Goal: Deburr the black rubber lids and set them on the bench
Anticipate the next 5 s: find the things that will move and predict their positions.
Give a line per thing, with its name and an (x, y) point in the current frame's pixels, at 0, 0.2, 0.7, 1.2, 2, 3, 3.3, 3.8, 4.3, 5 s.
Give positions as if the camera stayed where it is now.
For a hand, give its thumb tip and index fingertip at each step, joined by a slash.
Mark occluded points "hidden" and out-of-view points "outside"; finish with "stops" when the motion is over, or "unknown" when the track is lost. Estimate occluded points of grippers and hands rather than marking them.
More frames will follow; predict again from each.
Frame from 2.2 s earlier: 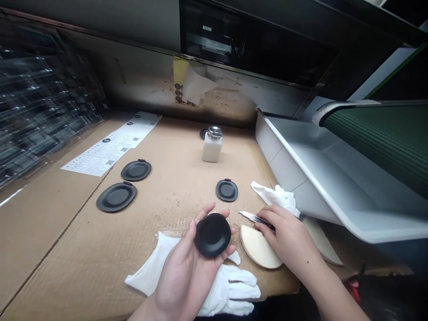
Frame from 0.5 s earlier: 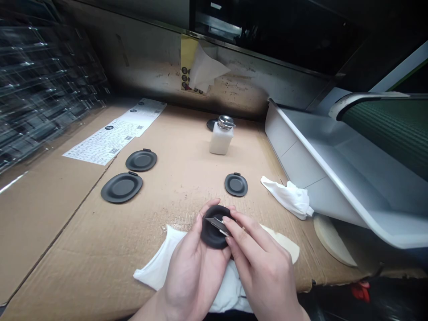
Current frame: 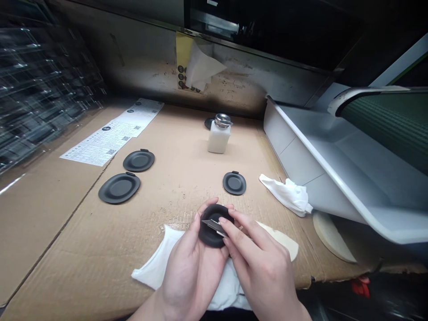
black rubber lid: (215, 226) (216, 225) (216, 225) (216, 228) (223, 233) (226, 233) (226, 233) (226, 232) (223, 232) (226, 235)
metal utility knife: (227, 234) (228, 234) (228, 234) (259, 226) (301, 223) stops
beige half-round sponge pad: (282, 243) (282, 243) (282, 243) (282, 243) (289, 230) (255, 223) (270, 229) (250, 245) (233, 261) (265, 241)
left hand: (203, 213)/(214, 201) (202, 213)/(214, 200) (202, 214)/(215, 201) (202, 211)/(218, 202) (205, 212)/(227, 206) (213, 211)/(229, 206) (211, 213)/(229, 209) (210, 211)/(230, 209) (212, 214)/(228, 207) (213, 214)/(231, 212)
right hand: (235, 238)/(222, 219) (236, 238)/(221, 219) (236, 238)/(222, 220) (261, 232)/(249, 216) (290, 236)/(272, 217) (250, 223)/(238, 215) (268, 232)/(260, 218) (253, 255)/(238, 241) (238, 263)/(222, 261) (274, 239)/(260, 241)

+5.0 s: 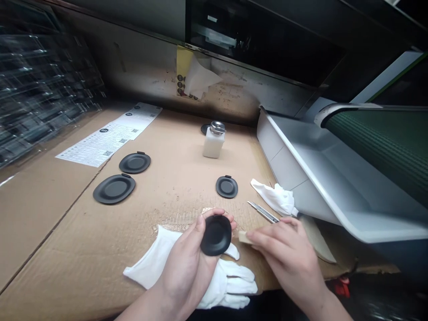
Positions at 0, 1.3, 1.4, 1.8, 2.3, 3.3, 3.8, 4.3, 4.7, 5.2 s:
black rubber lid: (215, 235) (214, 235) (214, 234) (206, 241) (208, 237) (212, 233) stops
beige half-round sponge pad: (249, 239) (247, 232) (231, 236) (206, 206) (210, 217) (202, 250) (210, 238) (218, 249) (252, 234) (220, 244)
left hand: (204, 214)/(222, 213) (198, 213)/(223, 211) (198, 213)/(223, 210) (206, 217)/(220, 212) (198, 214)/(219, 209) (191, 212)/(223, 212) (197, 211)/(221, 210) (198, 211)/(223, 212) (197, 212)/(223, 209) (201, 214)/(222, 210)
right hand: (260, 239)/(247, 240) (254, 239)/(250, 225) (239, 244)/(234, 230) (217, 218)/(210, 205) (218, 229)/(212, 218) (214, 269)/(202, 256) (218, 243)/(211, 230) (232, 252)/(223, 246) (260, 240)/(254, 229) (233, 261)/(225, 250)

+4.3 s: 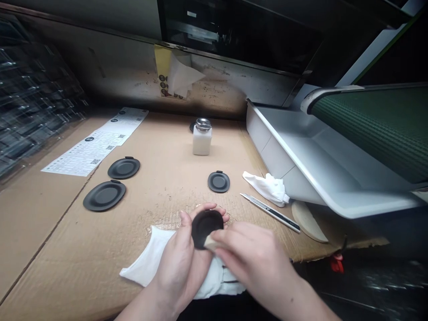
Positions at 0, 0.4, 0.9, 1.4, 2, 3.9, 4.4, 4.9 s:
black rubber lid: (207, 229) (206, 230) (206, 229) (207, 230) (207, 231) (201, 179) stops
beige half-round sponge pad: (212, 243) (246, 225) (214, 238) (224, 210) (212, 230) (252, 225) stops
right hand: (222, 243)/(213, 239) (251, 229)/(244, 220) (224, 252)/(214, 242) (240, 223)/(229, 213) (229, 240)/(217, 233) outside/(422, 80) outside (249, 228)/(230, 201)

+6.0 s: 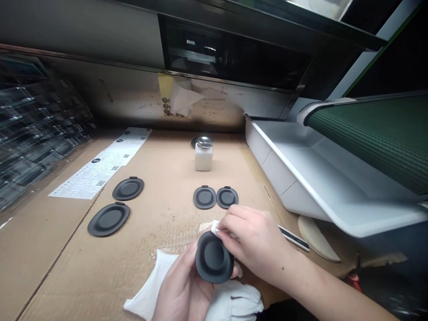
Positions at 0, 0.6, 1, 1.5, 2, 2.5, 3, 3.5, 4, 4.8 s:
black rubber lid: (214, 258) (214, 257) (213, 257) (210, 257) (229, 279) (211, 255) (212, 251) (213, 253) stops
beige half-round sponge pad: (259, 246) (259, 246) (259, 246) (259, 246) (251, 247) (262, 243) (223, 242) (226, 239) (229, 243) (218, 241)
crumpled white cloth: (216, 227) (224, 219) (253, 188) (273, 203) stops
left hand: (201, 242)/(216, 239) (200, 240)/(218, 231) (198, 242)/(217, 227) (195, 239)/(216, 231) (228, 290)/(229, 242) (189, 232)/(212, 228) (196, 235)/(214, 226) (199, 235)/(216, 227) stops
right hand: (219, 227)/(224, 235) (231, 220)/(236, 231) (257, 189)/(260, 196) (252, 215)/(249, 208) (247, 255)/(241, 229) (271, 247)/(254, 230) (233, 247)/(221, 242) (235, 245)/(222, 242) (232, 245)/(220, 236) (229, 246)/(217, 242)

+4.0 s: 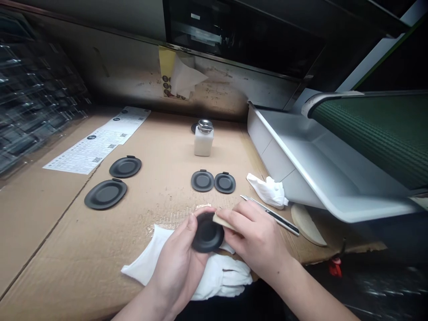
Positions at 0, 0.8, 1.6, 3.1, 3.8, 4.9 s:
black rubber lid: (207, 232) (208, 231) (204, 228) (206, 232) (198, 234) (200, 234)
beige half-round sponge pad: (223, 221) (213, 218) (210, 247) (233, 213) (193, 206) (190, 221)
left hand: (194, 213)/(210, 208) (196, 214)/(212, 209) (189, 213)/(206, 208) (190, 212)/(213, 208) (191, 212)/(208, 208) (180, 211)/(209, 213)
right hand: (226, 223)/(215, 215) (223, 224)/(212, 219) (221, 253)/(210, 247) (234, 219)/(228, 208) (203, 220)/(197, 209) (198, 231)/(189, 221)

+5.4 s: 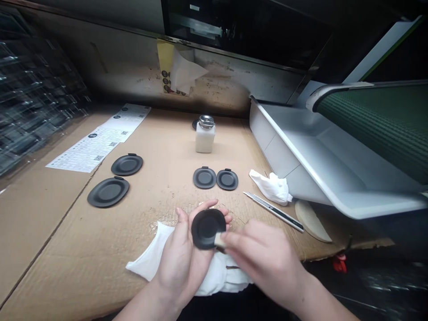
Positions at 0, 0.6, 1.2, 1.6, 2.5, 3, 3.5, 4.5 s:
black rubber lid: (209, 228) (208, 230) (203, 232) (206, 227) (209, 230) (211, 229) (210, 227) (217, 232)
metal utility knife: (274, 210) (274, 210) (274, 210) (274, 210) (274, 210) (274, 210) (274, 210) (267, 204)
beige half-round sponge pad: (221, 239) (243, 219) (199, 212) (192, 225) (265, 216) (250, 222) (218, 234) (253, 230)
left hand: (184, 207)/(213, 202) (183, 207)/(215, 202) (184, 208)/(215, 204) (181, 208)/(214, 205) (185, 207)/(216, 205) (190, 209)/(218, 204) (193, 210)/(215, 205) (212, 226)/(217, 202)
right hand: (230, 248)/(219, 240) (242, 229)/(236, 221) (208, 230)/(201, 219) (204, 234)/(195, 224) (257, 220)/(253, 212) (257, 232)/(250, 222) (229, 249)/(218, 233) (261, 204)/(259, 200)

